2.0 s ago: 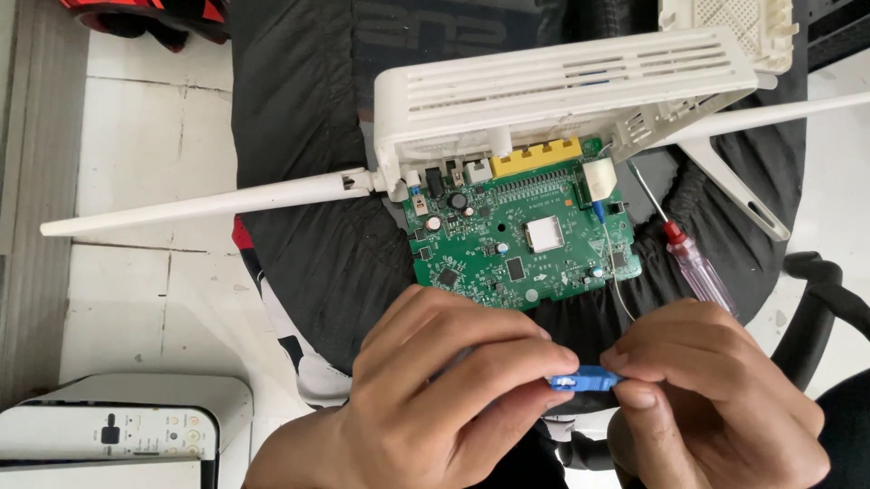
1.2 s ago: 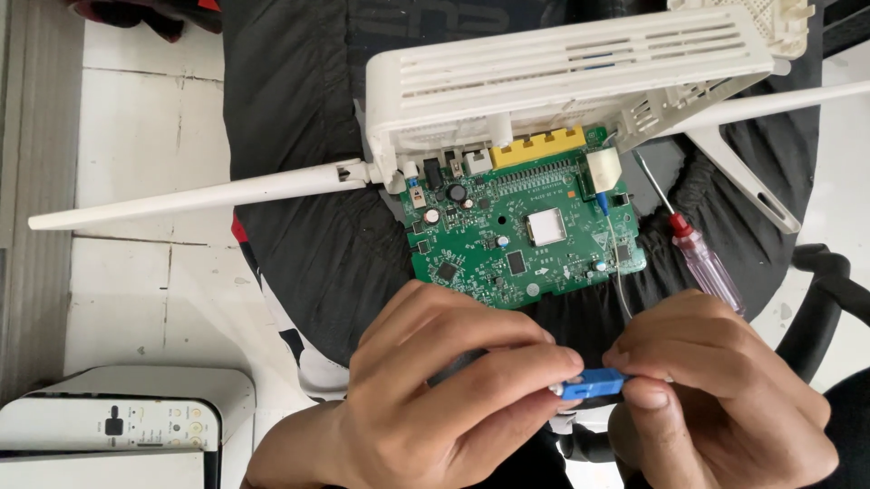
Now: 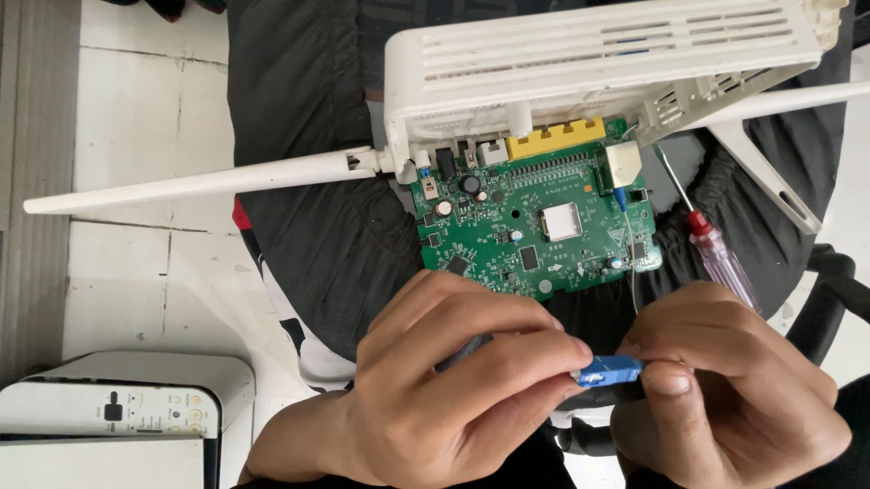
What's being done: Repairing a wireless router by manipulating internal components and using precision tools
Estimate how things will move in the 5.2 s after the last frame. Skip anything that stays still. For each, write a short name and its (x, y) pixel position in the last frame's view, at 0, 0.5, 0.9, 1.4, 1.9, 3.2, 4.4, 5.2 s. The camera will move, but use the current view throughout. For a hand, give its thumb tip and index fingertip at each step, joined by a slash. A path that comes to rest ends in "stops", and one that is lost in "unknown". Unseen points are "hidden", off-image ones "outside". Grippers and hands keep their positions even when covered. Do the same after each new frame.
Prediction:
blue fiber optic connector with thin white cable: (608, 371) (603, 368) (595, 361) (594, 359) (591, 365) (596, 379) (598, 380) (607, 382)
left hand: (572, 362)/(584, 350) (575, 365)/(591, 348) (580, 364)/(584, 343) (574, 359)/(579, 341) (562, 373)/(583, 343) (561, 375)/(569, 356) (568, 375)/(563, 352) (567, 367)/(587, 354)
right hand: (660, 366)/(641, 355) (647, 363)/(634, 352) (643, 357)/(633, 349) (643, 355)/(635, 344) (631, 366)/(623, 349) (631, 381)/(632, 350) (638, 381)/(621, 359) (653, 375)/(628, 370)

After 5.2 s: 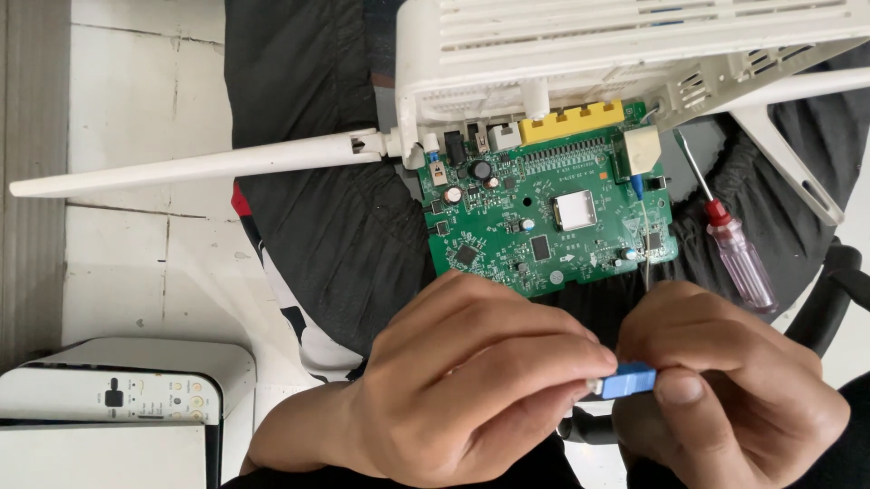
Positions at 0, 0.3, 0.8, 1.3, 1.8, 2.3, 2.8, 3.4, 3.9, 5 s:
blue fiber optic connector with thin white cable: (625, 382) (623, 374) (599, 382) (564, 393) (569, 394) (573, 387) (565, 376) (555, 389) (568, 382) (566, 364)
left hand: (587, 368)/(608, 353) (606, 382)/(601, 349) (571, 383)/(567, 361) (534, 398)/(536, 377) (585, 421)/(601, 356) (588, 385)/(596, 364) (580, 363)/(591, 352) (559, 361)/(599, 367) (595, 386)/(586, 356) (584, 359)/(591, 351)
right hand: (673, 375)/(644, 367) (676, 375)/(646, 373) (652, 385)/(630, 377) (617, 400)/(605, 380) (621, 405)/(603, 373) (628, 403)/(615, 364) (659, 365)/(669, 359) (608, 374)/(611, 349) (611, 360)/(624, 341) (599, 350)/(605, 331)

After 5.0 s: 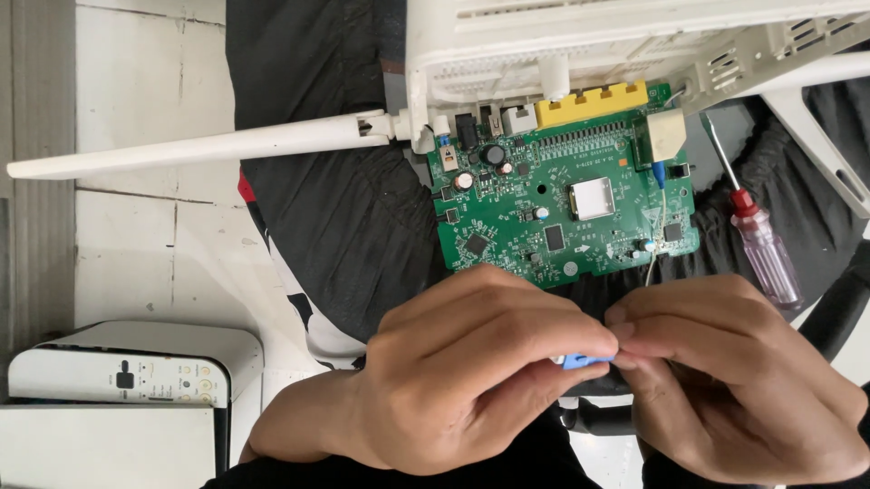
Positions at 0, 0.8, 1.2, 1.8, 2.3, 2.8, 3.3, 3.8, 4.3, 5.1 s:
blue fiber optic connector with thin white cable: (582, 361) (599, 353) (609, 350) (614, 358) (623, 356) (640, 356) (642, 349) (643, 361) (640, 362) (629, 365)
left hand: (602, 359)/(611, 350) (602, 363)/(610, 342) (609, 356)/(615, 339) (618, 376)/(602, 343) (631, 375)/(614, 340) (656, 373)/(640, 342) (658, 362)/(649, 334) (654, 375)/(647, 343) (656, 374)/(646, 343) (654, 408)/(664, 321)
right hand: (616, 347)/(622, 327) (636, 354)/(639, 336) (643, 345)/(657, 329) (647, 365)/(656, 336) (654, 355)/(667, 332) (662, 359)/(676, 334) (673, 353)/(679, 330) (669, 366)/(680, 339) (667, 374)/(676, 340) (672, 373)/(687, 353)

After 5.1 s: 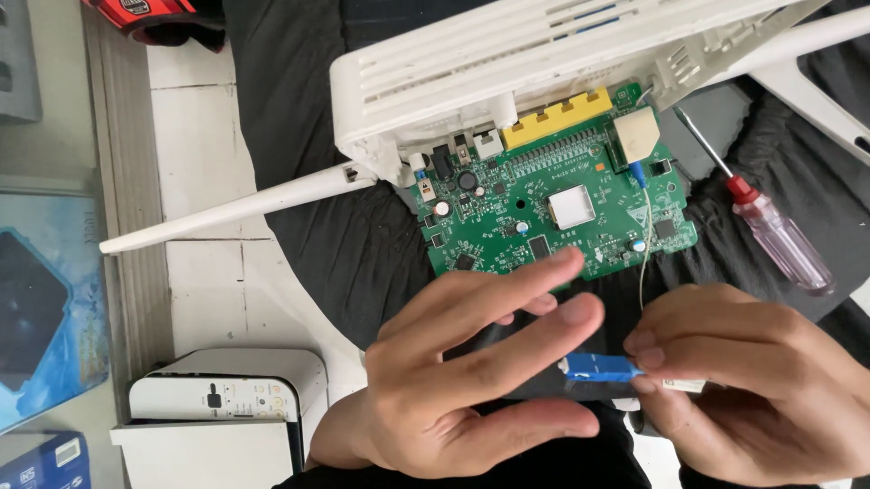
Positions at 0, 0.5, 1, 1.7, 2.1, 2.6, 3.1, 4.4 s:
blue fiber optic connector with thin white cable: (598, 368) (580, 371) (587, 369) (575, 347) (583, 351) (592, 356) (586, 360) (596, 343)
left hand: (598, 411)/(578, 331) (582, 385)/(560, 349) (587, 383)/(571, 344) (574, 364)/(571, 348) (566, 366)/(566, 357) (582, 370)/(562, 356) (557, 358)/(554, 359) (567, 351)/(573, 354)
right hand: (641, 375)/(653, 354) (628, 388)/(645, 368) (634, 385)/(650, 365) (621, 374)/(623, 348) (619, 378)/(629, 342) (641, 368)/(648, 347) (638, 370)/(644, 339) (635, 367)/(636, 338)

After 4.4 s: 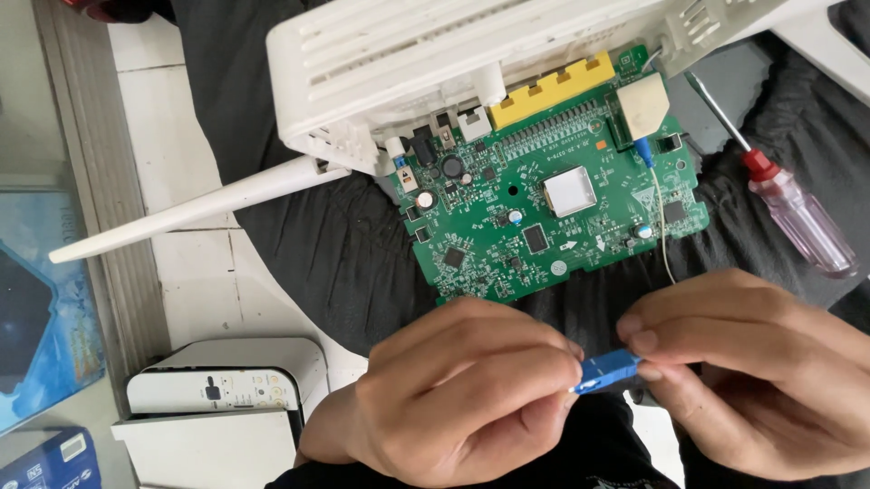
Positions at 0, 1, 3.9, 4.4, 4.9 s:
blue fiber optic connector with thin white cable: (605, 371) (609, 373) (519, 110) hidden hidden
left hand: (568, 363)/(576, 367) (594, 378)/(568, 358) (357, 282)/(361, 252) (240, 294)/(302, 294) (212, 280)/(309, 288)

